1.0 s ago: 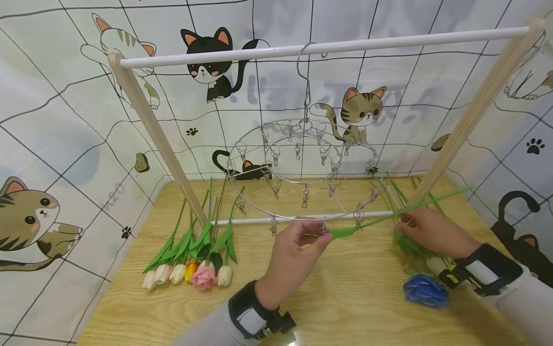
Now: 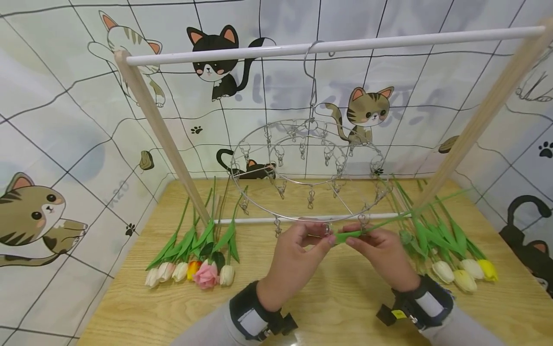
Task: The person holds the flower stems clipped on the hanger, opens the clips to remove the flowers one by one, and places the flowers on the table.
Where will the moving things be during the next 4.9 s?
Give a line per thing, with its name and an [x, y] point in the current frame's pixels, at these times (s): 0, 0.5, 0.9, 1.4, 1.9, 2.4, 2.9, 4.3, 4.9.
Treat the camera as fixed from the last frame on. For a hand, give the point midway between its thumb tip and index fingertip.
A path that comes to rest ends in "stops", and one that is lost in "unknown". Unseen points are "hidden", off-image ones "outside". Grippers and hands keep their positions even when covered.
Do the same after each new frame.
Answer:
pale blue-white tulip with long green stem: [382, 224] [387, 225] [386, 231] [376, 233] [371, 231] [365, 231] [365, 232] [423, 201] [399, 207]
left hand: [337, 234] [329, 236] [348, 249] [347, 240] [345, 244] stops
right hand: [351, 235] [350, 240] [342, 248] [332, 252] [333, 255] [332, 256] [335, 257] [408, 225] [399, 217]

